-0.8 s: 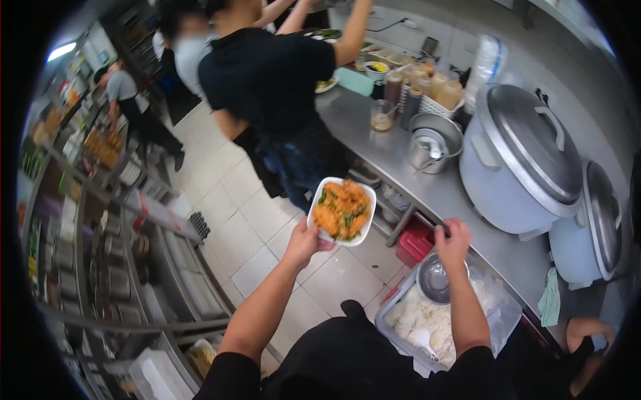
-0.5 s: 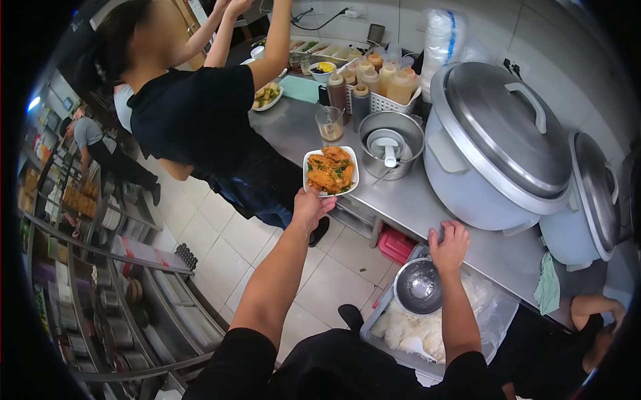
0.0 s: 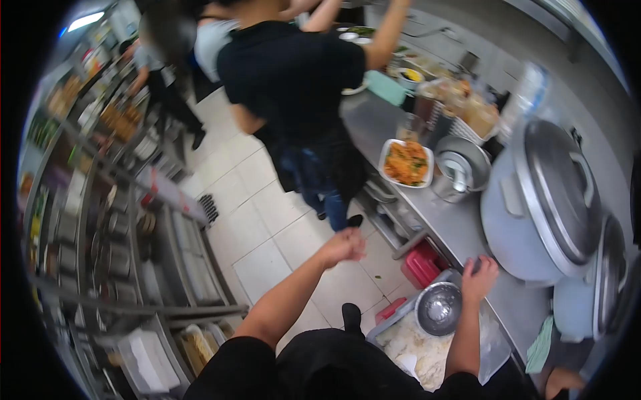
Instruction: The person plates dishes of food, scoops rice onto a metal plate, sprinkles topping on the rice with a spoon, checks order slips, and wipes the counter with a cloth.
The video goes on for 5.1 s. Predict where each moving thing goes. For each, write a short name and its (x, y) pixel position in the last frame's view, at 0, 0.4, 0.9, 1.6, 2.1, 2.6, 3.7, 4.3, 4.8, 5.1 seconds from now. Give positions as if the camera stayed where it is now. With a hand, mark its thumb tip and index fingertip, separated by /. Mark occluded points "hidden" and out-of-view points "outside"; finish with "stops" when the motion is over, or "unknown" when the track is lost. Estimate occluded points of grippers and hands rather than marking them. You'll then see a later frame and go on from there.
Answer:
left hand: (361, 239)/(360, 232) (223, 360)/(224, 350) outside outside outside outside outside outside outside outside
right hand: (472, 261)/(484, 257) (326, 283)/(330, 273) outside outside outside outside (152, 399)/(144, 394) outside/(152, 399) outside outside

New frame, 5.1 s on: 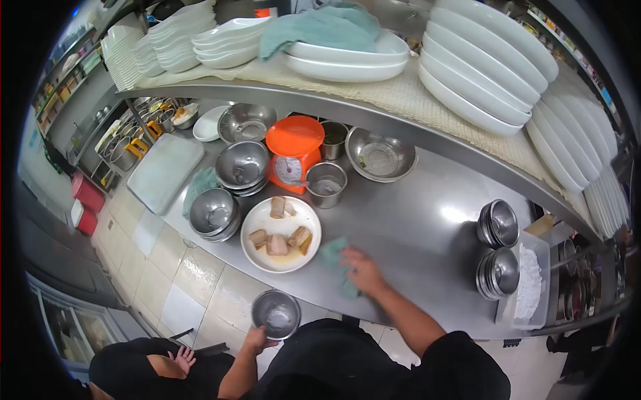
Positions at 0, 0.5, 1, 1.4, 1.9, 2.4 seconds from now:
green wiping cloth: (340, 265) (317, 285) (342, 252) stops
nested steel mixing bowls: (275, 314) (258, 322) (206, 319) (175, 303) (141, 286) (116, 265)
large steel strainer nested in a bowl: (381, 154) (381, 154) (381, 154) (395, 163) (328, 209) (141, 152)
left hand: (265, 327)/(268, 326) (247, 338)/(253, 334) (204, 331)/(212, 329) (175, 316)/(182, 314) (140, 297)/(145, 295) (115, 274)/(120, 273)
right hand: (349, 271)/(341, 266) (330, 289)/(325, 273) (383, 180)/(385, 186) (404, 191)/(404, 190) (364, 245)/(367, 244) (150, 143)/(153, 144)

